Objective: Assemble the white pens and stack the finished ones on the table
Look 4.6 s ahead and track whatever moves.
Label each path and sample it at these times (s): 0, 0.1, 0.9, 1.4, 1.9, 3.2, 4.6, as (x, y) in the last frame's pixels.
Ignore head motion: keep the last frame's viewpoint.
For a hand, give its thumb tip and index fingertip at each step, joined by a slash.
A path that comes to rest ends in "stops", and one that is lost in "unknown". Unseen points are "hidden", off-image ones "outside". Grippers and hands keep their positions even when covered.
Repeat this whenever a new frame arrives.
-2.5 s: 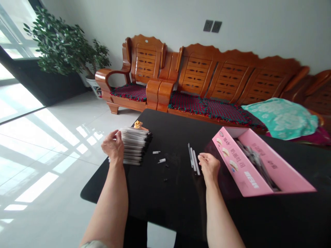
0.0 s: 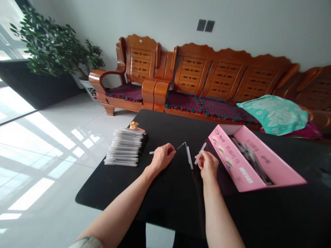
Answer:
white pen barrel: (200, 153) (200, 152) (202, 150) (196, 152) (198, 152) (190, 154) (188, 154)
thin pen refill: (179, 147) (180, 148) (185, 155) (184, 152) hidden hidden hidden
left hand: (174, 152)/(174, 153) (175, 153)/(175, 153) (180, 159)/(179, 158) (168, 143)/(174, 140) (161, 161)/(163, 162) (174, 152)/(172, 153) (177, 155)/(173, 154)
right hand: (202, 150)/(200, 154) (202, 150)/(201, 152) (200, 150)/(201, 147) (197, 153)/(198, 151) (199, 152)/(200, 150) (189, 155)/(191, 153) (187, 153)/(189, 153)

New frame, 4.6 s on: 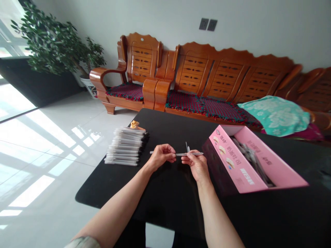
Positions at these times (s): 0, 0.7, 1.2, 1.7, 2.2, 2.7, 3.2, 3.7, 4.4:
translucent pen cap: (152, 152) (152, 152) (152, 152) (152, 152) (155, 150) (159, 149) (162, 147) (170, 149) (175, 156)
left hand: (178, 155)/(174, 154) (179, 154)/(175, 154) (178, 154)/(176, 151) (177, 151)/(176, 154) (164, 143)/(165, 143) (157, 151)/(157, 148) (161, 149)/(162, 149) (172, 152)/(173, 150) (176, 157)/(176, 158)
right hand: (188, 153)/(190, 153) (188, 153)/(190, 153) (189, 153)/(190, 153) (189, 153)/(190, 153) (193, 152)/(194, 152) (190, 154)/(188, 145) (193, 154)/(191, 149) (193, 152)/(190, 151) (188, 153)/(185, 153)

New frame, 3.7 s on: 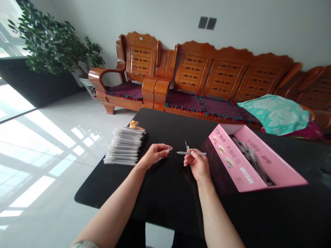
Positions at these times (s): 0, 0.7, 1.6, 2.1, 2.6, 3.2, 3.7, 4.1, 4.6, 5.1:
white pen barrel: (192, 153) (188, 154) (189, 155) (171, 139) (157, 153) (136, 172) (132, 168) (126, 170) (116, 173) (116, 173)
translucent pen cap: (169, 149) (174, 156) hidden hidden hidden hidden hidden hidden hidden hidden
left hand: (171, 151)/(172, 150) (176, 156)/(176, 157) (181, 158)/(180, 160) (159, 142)/(163, 140) (118, 135)/(123, 134) (125, 135)/(129, 132) (130, 134)/(134, 130) (131, 133)/(134, 130) (158, 144)/(161, 144) (168, 178)/(166, 174)
right hand: (193, 151)/(189, 151) (187, 153)/(185, 153) (189, 152)/(189, 154) (195, 149)/(191, 147) (196, 150)/(193, 146) (184, 155)/(181, 152) (150, 168)/(148, 161) (138, 169)/(140, 168) (193, 155)/(195, 159) (191, 159)/(193, 162)

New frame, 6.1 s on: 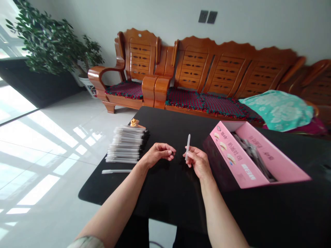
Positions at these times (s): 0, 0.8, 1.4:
white pen barrel: (188, 148) (190, 147) (181, 147)
right hand: (188, 153)/(187, 148) (193, 153)/(192, 153) (184, 153)/(185, 157)

